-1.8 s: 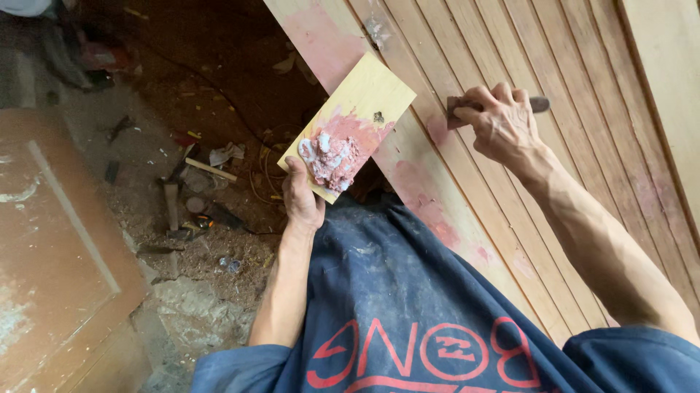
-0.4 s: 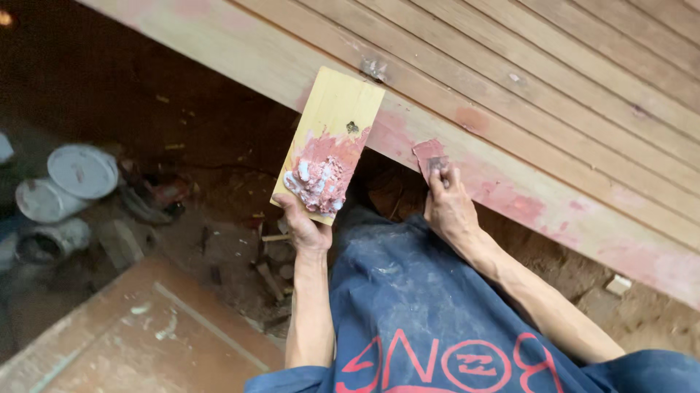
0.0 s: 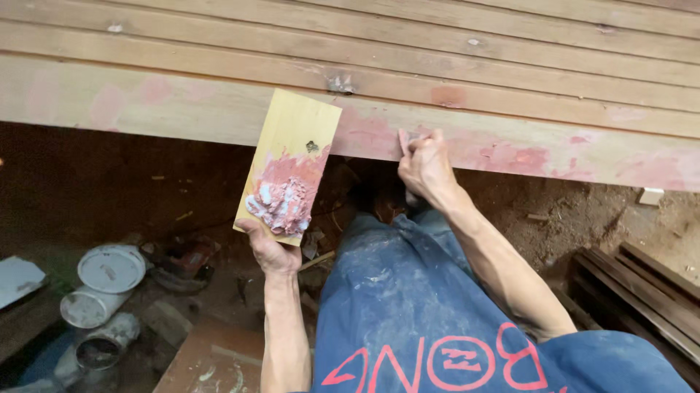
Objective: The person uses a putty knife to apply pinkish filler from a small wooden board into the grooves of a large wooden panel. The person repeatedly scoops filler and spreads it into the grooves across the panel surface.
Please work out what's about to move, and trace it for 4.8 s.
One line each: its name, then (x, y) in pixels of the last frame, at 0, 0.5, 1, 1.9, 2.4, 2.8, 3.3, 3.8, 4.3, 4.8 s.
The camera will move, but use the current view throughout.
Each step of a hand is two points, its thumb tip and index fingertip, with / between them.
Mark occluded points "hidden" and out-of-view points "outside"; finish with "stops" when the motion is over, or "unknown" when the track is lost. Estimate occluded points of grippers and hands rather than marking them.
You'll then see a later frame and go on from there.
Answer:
small yellow wooden board with pink filler: (289, 166) (322, 139) (387, 123) (389, 95) (390, 92) (396, 94) (384, 84) (402, 96) (425, 93) (420, 84)
putty knife with dark handle: (408, 164) (504, 172) (492, 172) (463, 172) (499, 193) (492, 176) (511, 184) (510, 185) (451, 144) (476, 155)
left hand: (236, 222)/(259, 181) (265, 187)/(286, 152) (339, 160)/(346, 131) (323, 81)/(347, 85) (320, 74)/(349, 75) (329, 78)/(356, 76) (314, 75)/(344, 74) (338, 88)/(365, 89) (371, 76)/(376, 93) (358, 73)/(377, 84)
right hand: (408, 149)/(406, 150) (497, 178)/(500, 155) (494, 168)/(501, 158) (463, 167)/(468, 163) (492, 198)/(498, 186) (491, 168)/(504, 164) (505, 187)/(515, 174) (504, 187)/(513, 173) (448, 158)/(440, 137) (478, 172)/(468, 149)

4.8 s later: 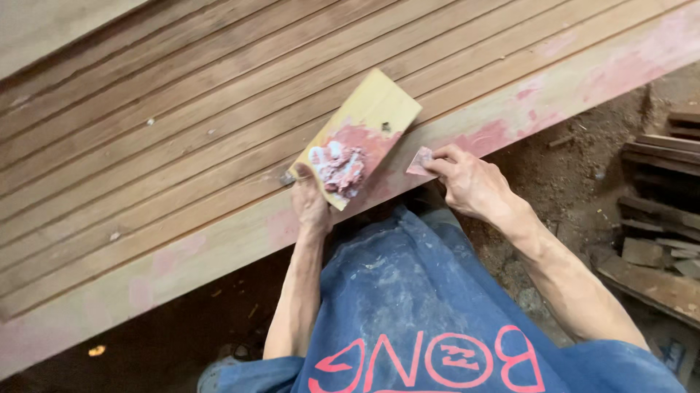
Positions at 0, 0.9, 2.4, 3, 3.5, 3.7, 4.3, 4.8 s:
small yellow wooden board with pink filler: (355, 139) (363, 131) (324, 135) (245, 181) (274, 195) (296, 203) (301, 211) (299, 210)
putty knife with dark handle: (437, 168) (472, 169) (485, 176) (413, 163) (416, 89) (403, 82) (377, 102) (385, 94)
left hand: (299, 168)/(324, 155) (297, 153)/(324, 140) (261, 175)/(291, 148) (201, 248)/(227, 208) (251, 271)/(260, 229) (283, 279)/(285, 240) (300, 287)/(300, 249) (293, 284)/(293, 245)
right hand: (448, 181)/(428, 166) (468, 161)/(471, 148) (479, 162)/(482, 161) (405, 172)/(407, 151) (412, 97)/(406, 89) (398, 106)/(399, 97) (381, 119)/(380, 121) (374, 110)/(376, 108)

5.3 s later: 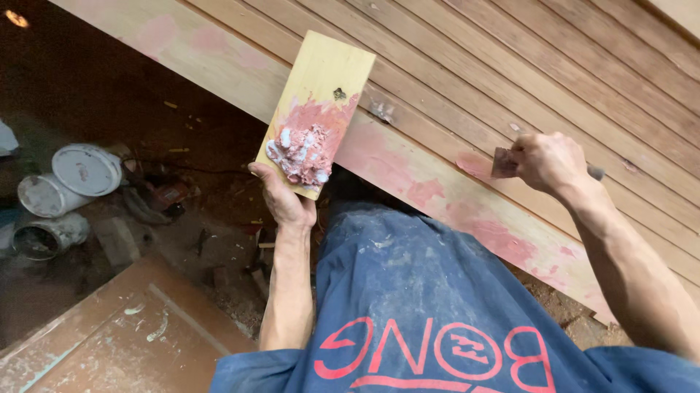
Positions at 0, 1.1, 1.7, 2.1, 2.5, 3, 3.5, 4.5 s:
small yellow wooden board with pink filler: (315, 115) (316, 94) (317, 93) (317, 94) (315, 94) (322, 94) (367, 82) (449, 116)
putty knife with dark handle: (536, 166) (405, 82) (398, 100) (430, 116) (429, 115) (415, 112) (392, 113) (422, 183)
left hand: (249, 166)/(274, 136) (265, 134)/(290, 123) (265, 134)/(290, 124) (265, 134)/(291, 123) (262, 138)/(287, 122) (268, 136)/(296, 121) (296, 110)/(328, 98) (379, 76)/(413, 97)
right hand: (513, 160)/(514, 152) (414, 89)/(398, 97) (404, 115)/(388, 114) (436, 130)/(417, 127) (437, 134)/(422, 129) (413, 125)/(411, 106) (388, 124)/(385, 107) (434, 181)/(428, 178)

